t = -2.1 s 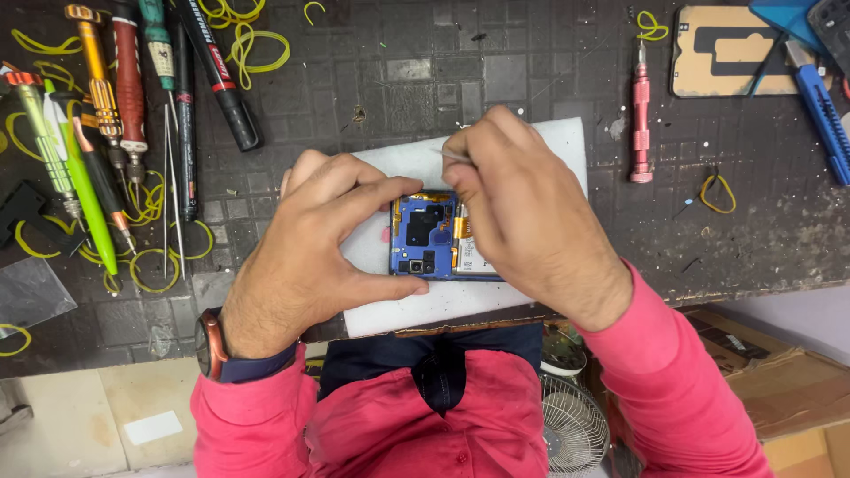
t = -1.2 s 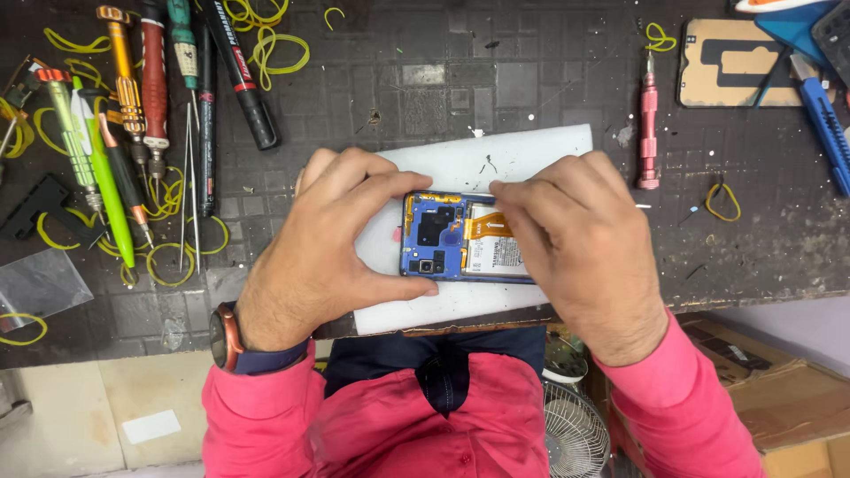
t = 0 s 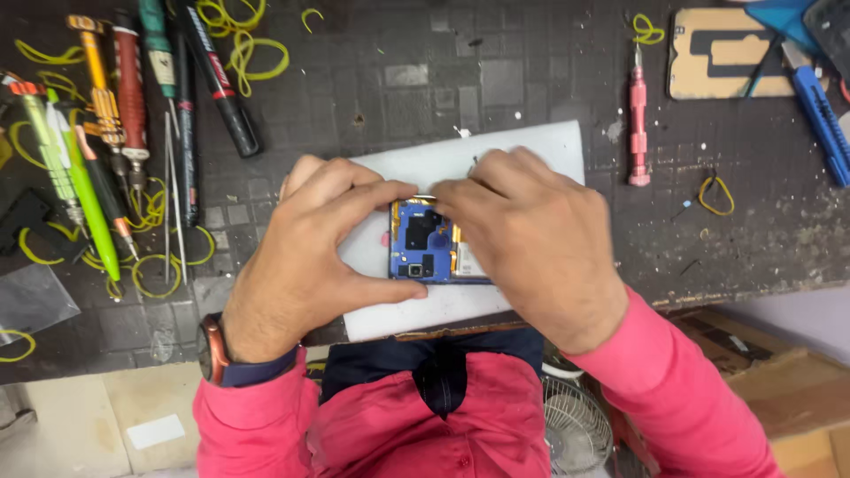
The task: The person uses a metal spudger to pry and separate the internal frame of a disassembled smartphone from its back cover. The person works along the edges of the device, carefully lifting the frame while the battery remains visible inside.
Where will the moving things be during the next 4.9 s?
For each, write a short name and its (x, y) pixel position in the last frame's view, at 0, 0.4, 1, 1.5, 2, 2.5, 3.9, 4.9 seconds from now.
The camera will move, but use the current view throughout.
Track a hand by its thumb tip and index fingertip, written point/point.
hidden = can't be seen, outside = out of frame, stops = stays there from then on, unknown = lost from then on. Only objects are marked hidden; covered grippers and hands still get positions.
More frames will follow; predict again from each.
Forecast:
blue opened smartphone: (460, 243) (474, 239) (475, 241) (477, 240) (471, 241) (470, 241) (446, 254) (482, 239)
flat metal tweezers (prying tool): (430, 198) (476, 199) (463, 201) (538, 199) (518, 198) (541, 202) (421, 191) (473, 191)
left hand: (416, 291)/(409, 190) (413, 292)/(404, 193) (415, 291)/(406, 193) (417, 292)/(408, 192) (413, 293)/(404, 195) (413, 291)/(404, 193) (414, 297)/(398, 208) (415, 291)/(401, 196)
right hand: (460, 220)/(446, 202) (498, 212)/(496, 196) (495, 215)/(480, 196) (492, 216)/(476, 187) (490, 214)/(463, 188) (483, 216)/(469, 195) (430, 205)/(441, 188) (526, 214)/(547, 152)

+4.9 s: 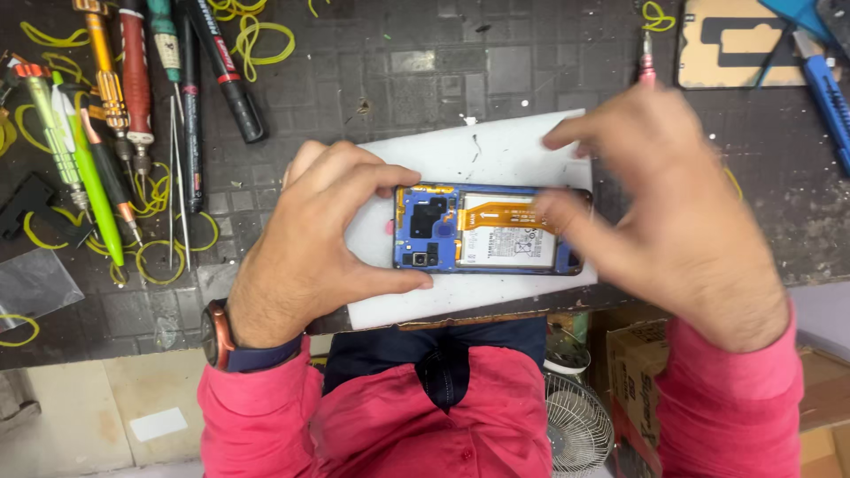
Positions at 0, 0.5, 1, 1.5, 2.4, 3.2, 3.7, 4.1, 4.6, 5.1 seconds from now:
blue opened smartphone: (489, 230) (491, 234) (487, 208) (453, 200) (433, 208) (439, 201) (444, 201) (436, 203) (444, 212) (444, 214)
flat metal tweezers (prying tool): (480, 180) (504, 181) (518, 211) (535, 249) (620, 282) (844, 262) (678, 261) (604, 327) (628, 277) (643, 256)
left hand: (419, 281)/(407, 184) (419, 281)/(410, 158) (416, 274)/(388, 134) (386, 258)/(366, 225) (391, 200)/(368, 178) (396, 201)/(375, 179) (423, 248)/(375, 182) (419, 268)/(392, 168) (423, 277)/(405, 175) (430, 270)/(416, 172)
right hand: (535, 203)/(558, 140) (497, 266)/(515, 179) (503, 218)/(499, 201) (464, 253)/(476, 185) (493, 298)/(587, 227) outside/(833, 294) (623, 256)/(652, 253) (559, 316)/(578, 303) (593, 263)/(610, 253) (620, 247)/(617, 238)

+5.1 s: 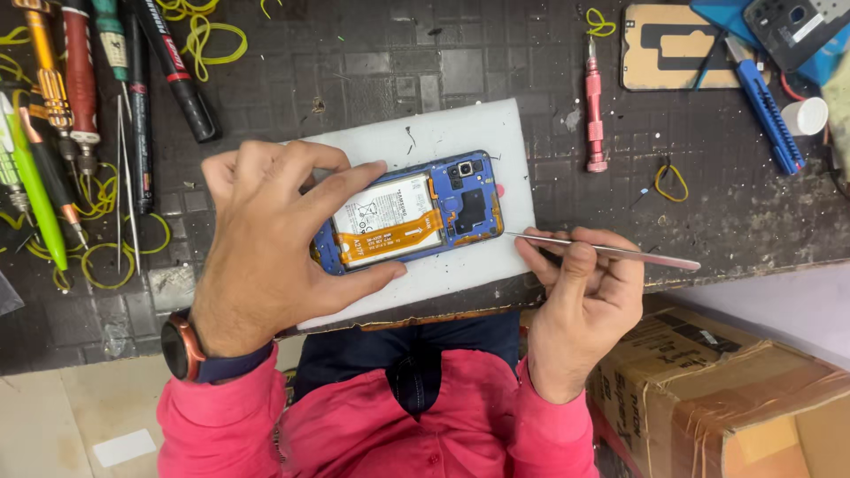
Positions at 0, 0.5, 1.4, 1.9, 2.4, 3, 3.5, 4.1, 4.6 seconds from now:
flat metal tweezers (prying tool): (604, 250) (601, 248) (591, 226) (597, 240) (595, 245) (588, 240) (593, 244) stops
right hand: (581, 241)/(580, 233) (574, 234)/(574, 232) (560, 218)/(550, 219) (565, 231)/(561, 229) (552, 233)/(554, 234) (536, 231)/(536, 229) (549, 235)/(545, 233) (535, 234)/(536, 233) (534, 239)/(537, 238)

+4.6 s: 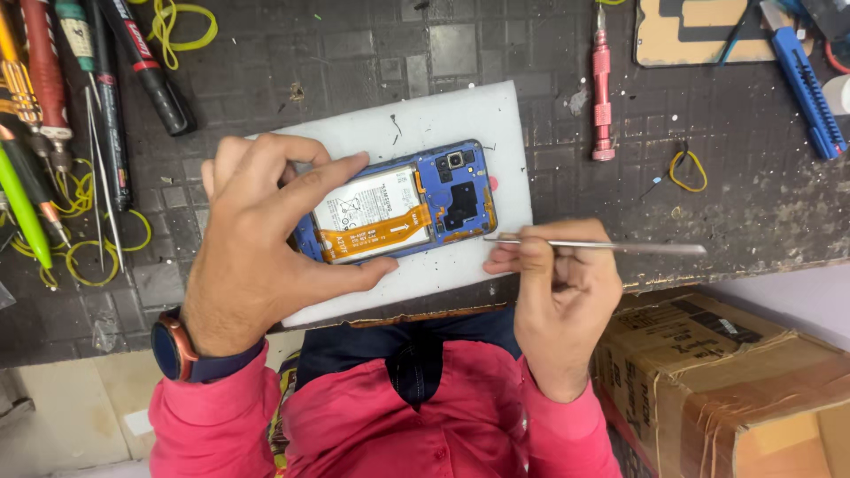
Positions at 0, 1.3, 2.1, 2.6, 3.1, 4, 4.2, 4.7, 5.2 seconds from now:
flat metal tweezers (prying tool): (595, 244) (600, 237) (645, 238) (463, 290) (444, 273) (480, 302) (469, 302) (477, 262) (448, 292)
right hand: (529, 236)/(532, 235) (537, 228)/(536, 226) (562, 239)/(562, 245) (495, 257)/(487, 233) (501, 259)/(499, 242) (509, 259)/(495, 237) (501, 258)/(494, 239) (502, 251)/(486, 221) (487, 271)/(486, 249)

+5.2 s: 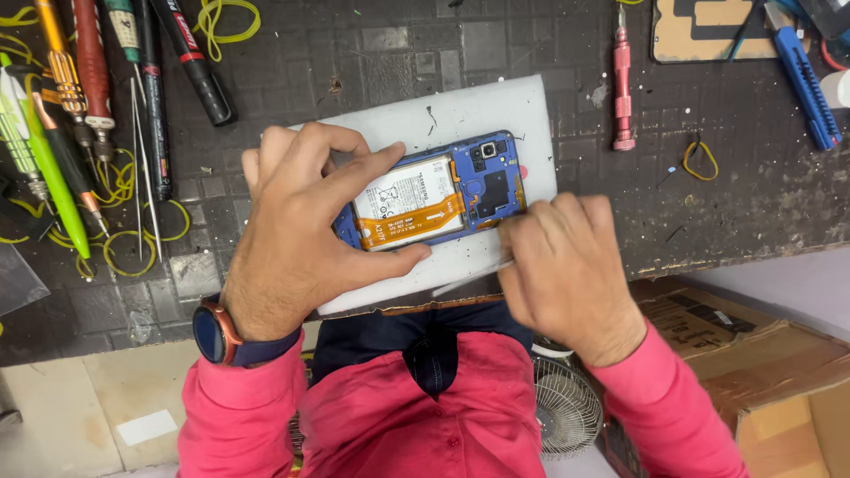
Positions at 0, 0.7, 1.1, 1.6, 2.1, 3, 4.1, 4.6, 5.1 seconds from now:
flat metal tweezers (prying tool): (475, 275) (591, 266) (615, 256) (612, 253) (607, 243) (607, 236) (606, 239) (603, 237) (596, 238)
left hand: (417, 254)/(398, 154) (417, 253)/(397, 153) (435, 299)/(407, 229) (429, 262)/(394, 151) (429, 248)/(408, 147) (432, 243)/(416, 148) stops
right hand: (513, 255)/(513, 232) (588, 262)/(566, 262) (592, 273)/(574, 267) (581, 240)/(594, 236) (575, 231)/(588, 232) (569, 224)/(577, 225) (552, 224)/(560, 222) (543, 223)/(547, 222) (534, 229)/(536, 227)

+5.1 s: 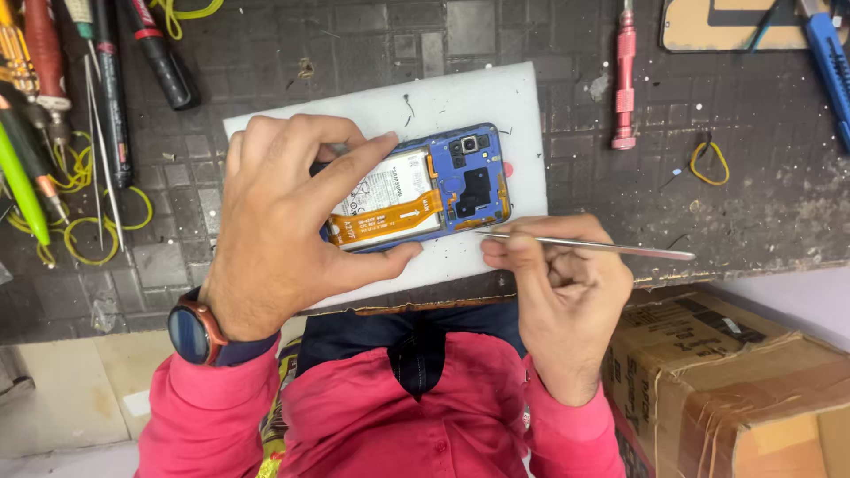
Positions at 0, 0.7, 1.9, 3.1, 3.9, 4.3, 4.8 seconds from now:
blue opened smartphone: (405, 190) (403, 194) (396, 196) (395, 193) (404, 192) (407, 189) (428, 177)
flat metal tweezers (prying tool): (584, 244) (586, 258) (582, 262) (566, 239) (571, 243) (603, 261) (625, 260)
left hand: (404, 247)/(387, 145) (405, 251)/(385, 144) (401, 252)/(378, 148) (401, 250)/(377, 144) (410, 244)/(388, 161) (439, 240)/(424, 214) (442, 273)/(444, 173)
right hand: (518, 232)/(521, 230) (513, 232)/(520, 234) (549, 247)/(576, 242) (529, 234)/(535, 229) (524, 237)/(538, 232) (565, 250)/(584, 243) (590, 248)/(610, 239)

